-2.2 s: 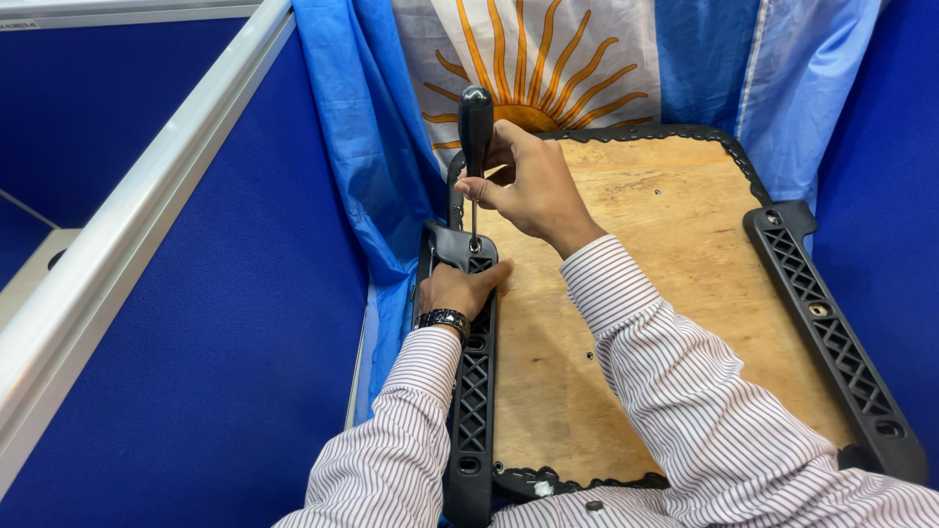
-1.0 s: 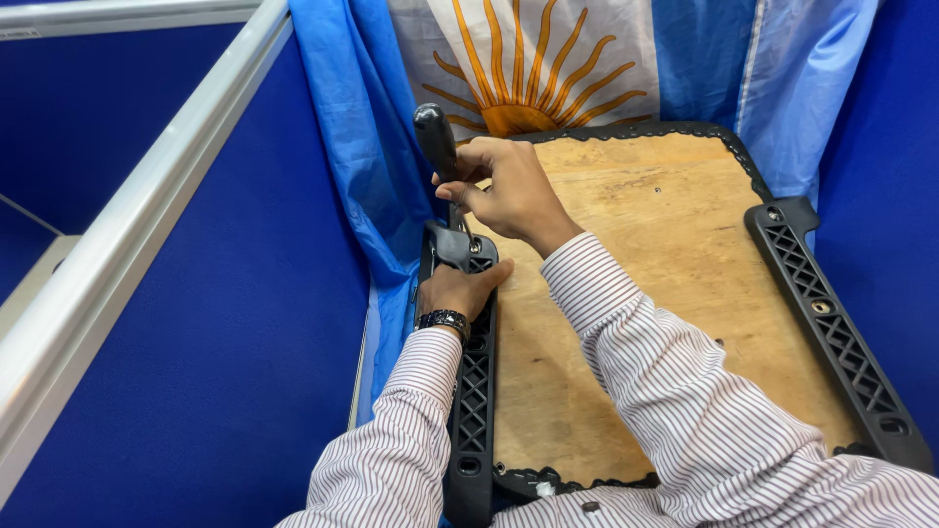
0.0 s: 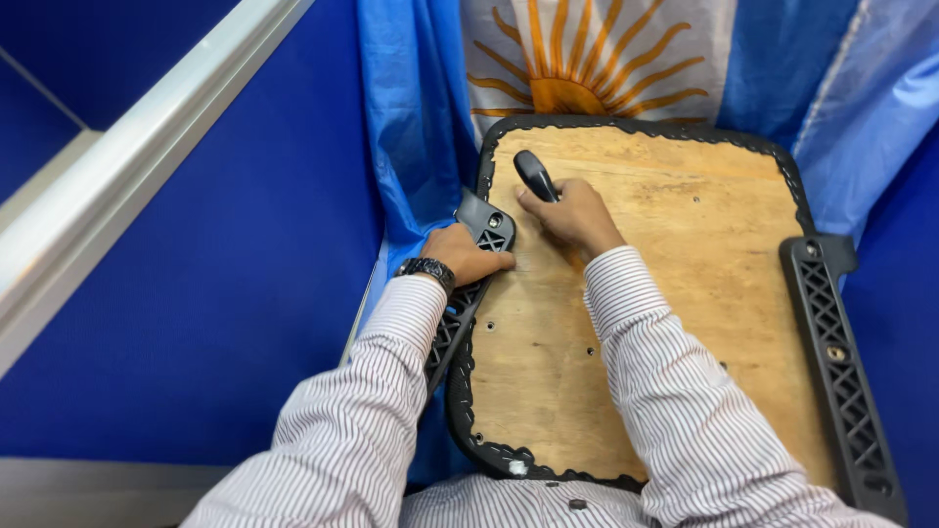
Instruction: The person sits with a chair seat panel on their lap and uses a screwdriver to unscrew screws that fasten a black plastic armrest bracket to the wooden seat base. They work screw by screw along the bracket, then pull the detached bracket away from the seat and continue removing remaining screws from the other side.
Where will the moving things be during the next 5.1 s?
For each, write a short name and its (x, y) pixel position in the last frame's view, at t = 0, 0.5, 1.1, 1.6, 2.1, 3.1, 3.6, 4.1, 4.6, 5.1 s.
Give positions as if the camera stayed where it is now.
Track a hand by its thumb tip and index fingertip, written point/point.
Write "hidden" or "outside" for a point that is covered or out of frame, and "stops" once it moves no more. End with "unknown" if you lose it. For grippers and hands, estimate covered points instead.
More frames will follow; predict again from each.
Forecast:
black-handled screwdriver: (550, 198) (534, 213) (533, 212) (539, 201) (525, 204) (527, 180) (588, 130) (561, 144) (550, 150) (543, 142)
black plastic armrest bracket: (455, 320) (461, 336) (462, 335) (470, 331) stops
left hand: (515, 263)/(467, 250) (529, 251)/(491, 262) (508, 244)/(503, 252) (515, 244)/(507, 234) (513, 239)/(504, 245) (516, 240)/(504, 244) (522, 237)/(492, 245) (518, 242)/(497, 254) (522, 243)/(490, 255) (521, 244)/(502, 254)
right hand: (515, 196)/(540, 213) (496, 228)/(508, 229) (502, 231)/(506, 225) (498, 229)/(520, 217) (499, 231)/(511, 208) (489, 182)/(511, 186) (568, 124)/(588, 113) (540, 152)/(561, 133) (531, 161)/(545, 134) (529, 154)/(535, 104)

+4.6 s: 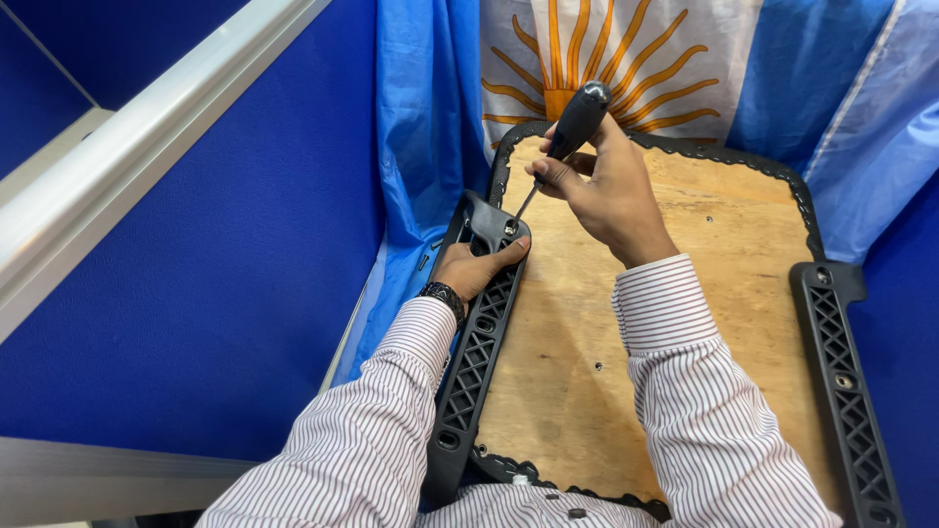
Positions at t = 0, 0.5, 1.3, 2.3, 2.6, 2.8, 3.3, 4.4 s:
black-handled screwdriver: (559, 151) (551, 143) (550, 143) (533, 149) (549, 138) (535, 146) (538, 142) (541, 151)
right hand: (540, 163)/(554, 135) (538, 156)/(544, 105) (539, 155)/(543, 116) (520, 161)/(513, 134) (539, 160)/(537, 103) (520, 158)/(529, 134) (534, 158)/(517, 142) (530, 171)/(524, 148)

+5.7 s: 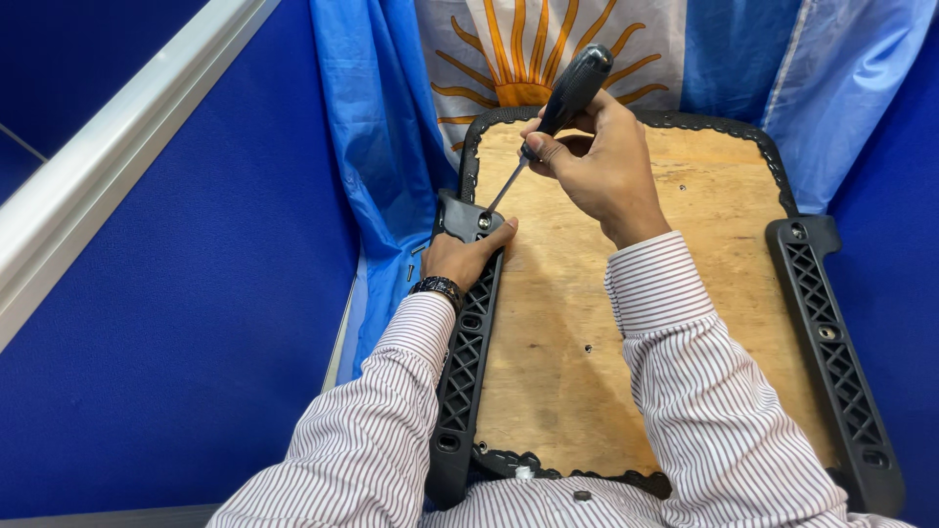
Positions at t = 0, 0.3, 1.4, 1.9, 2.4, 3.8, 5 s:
black-handled screwdriver: (547, 129) (533, 135) (502, 129) (498, 126) (467, 138) (516, 203) (544, 197)
left hand: (517, 229)/(465, 243) (519, 227)/(462, 242) (521, 232)/(465, 240) (520, 235)/(475, 246) (519, 232)/(471, 248) (521, 241)/(468, 252) (517, 250)/(471, 257)
right hand: (528, 138)/(546, 115) (509, 150)/(532, 120) (487, 144)/(498, 118) (490, 143)/(488, 113) (468, 161)/(448, 140) (494, 232)/(500, 204) (507, 191)/(514, 199)

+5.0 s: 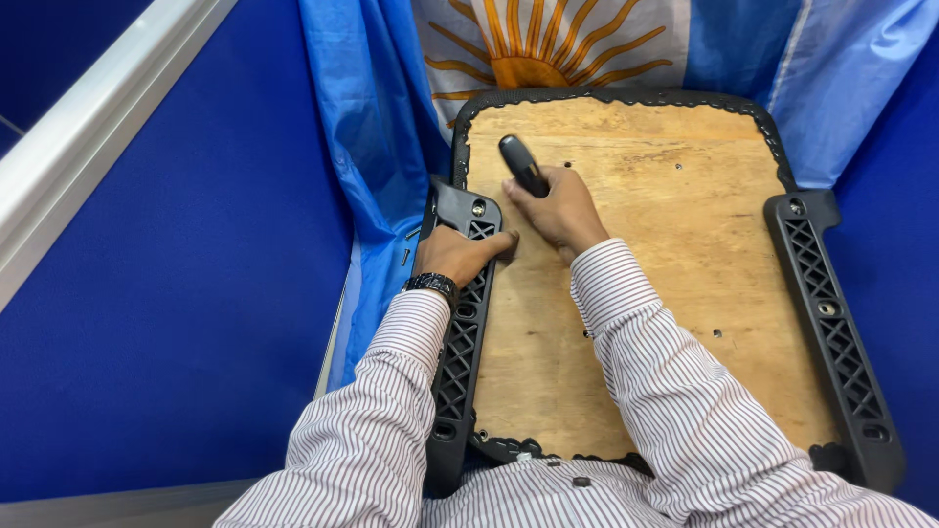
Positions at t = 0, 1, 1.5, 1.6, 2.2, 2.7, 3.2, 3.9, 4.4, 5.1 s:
black-handled screwdriver: (540, 189) (532, 142) (502, 129) (508, 128) (481, 127) (486, 129) (468, 131) (488, 126) (475, 133) (522, 119)
right hand: (503, 183)/(510, 191) (497, 122)/(541, 104) (479, 128)/(495, 114) (482, 130)/(498, 115) (468, 144)/(462, 131) (460, 139)/(470, 125) (475, 151)/(446, 104) (470, 150)/(470, 134) (479, 156)/(451, 122) (510, 135)/(519, 107)

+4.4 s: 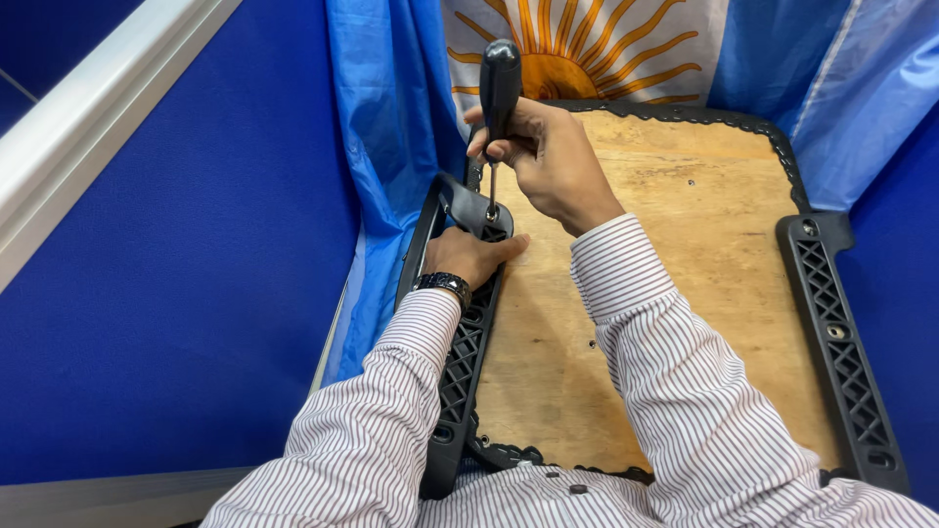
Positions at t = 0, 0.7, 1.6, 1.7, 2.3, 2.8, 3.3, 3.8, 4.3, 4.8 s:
black-handled screwdriver: (497, 126) (548, 115) (554, 121) (554, 120) (521, 117) (527, 124) (511, 118) (493, 127) (513, 119) (529, 118)
right hand: (500, 150)/(474, 113) (533, 131)/(545, 102) (532, 137)/(556, 101) (530, 135)/(556, 99) (516, 143)/(512, 119) (502, 130)/(528, 89) (495, 128)/(499, 101) (473, 145)/(488, 127) (515, 149)/(491, 120) (517, 130)/(525, 100)

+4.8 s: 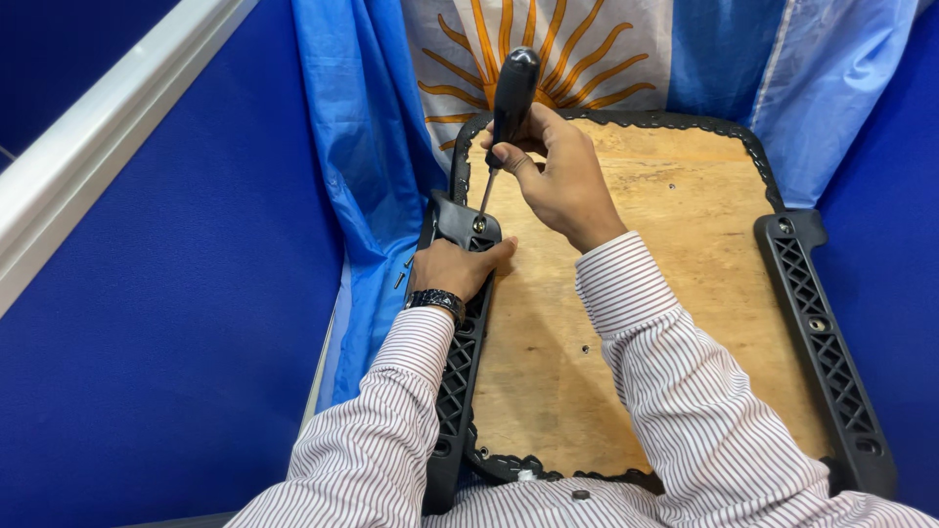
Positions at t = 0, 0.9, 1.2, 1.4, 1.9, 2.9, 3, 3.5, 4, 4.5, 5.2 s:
black-handled screwdriver: (502, 135) (492, 131) (504, 132) (496, 134) (489, 130) (488, 134) (493, 132) (508, 128) (480, 130) (486, 127) (468, 133)
right hand: (491, 147)/(497, 119) (483, 143)/(477, 123) (482, 130)/(503, 106) (475, 143)/(491, 124) (486, 145)/(465, 116) (482, 153)/(474, 137) (486, 150)/(478, 134) (493, 145)/(485, 136) (457, 148)/(461, 139) (500, 157)/(470, 133) (466, 149)/(450, 116)

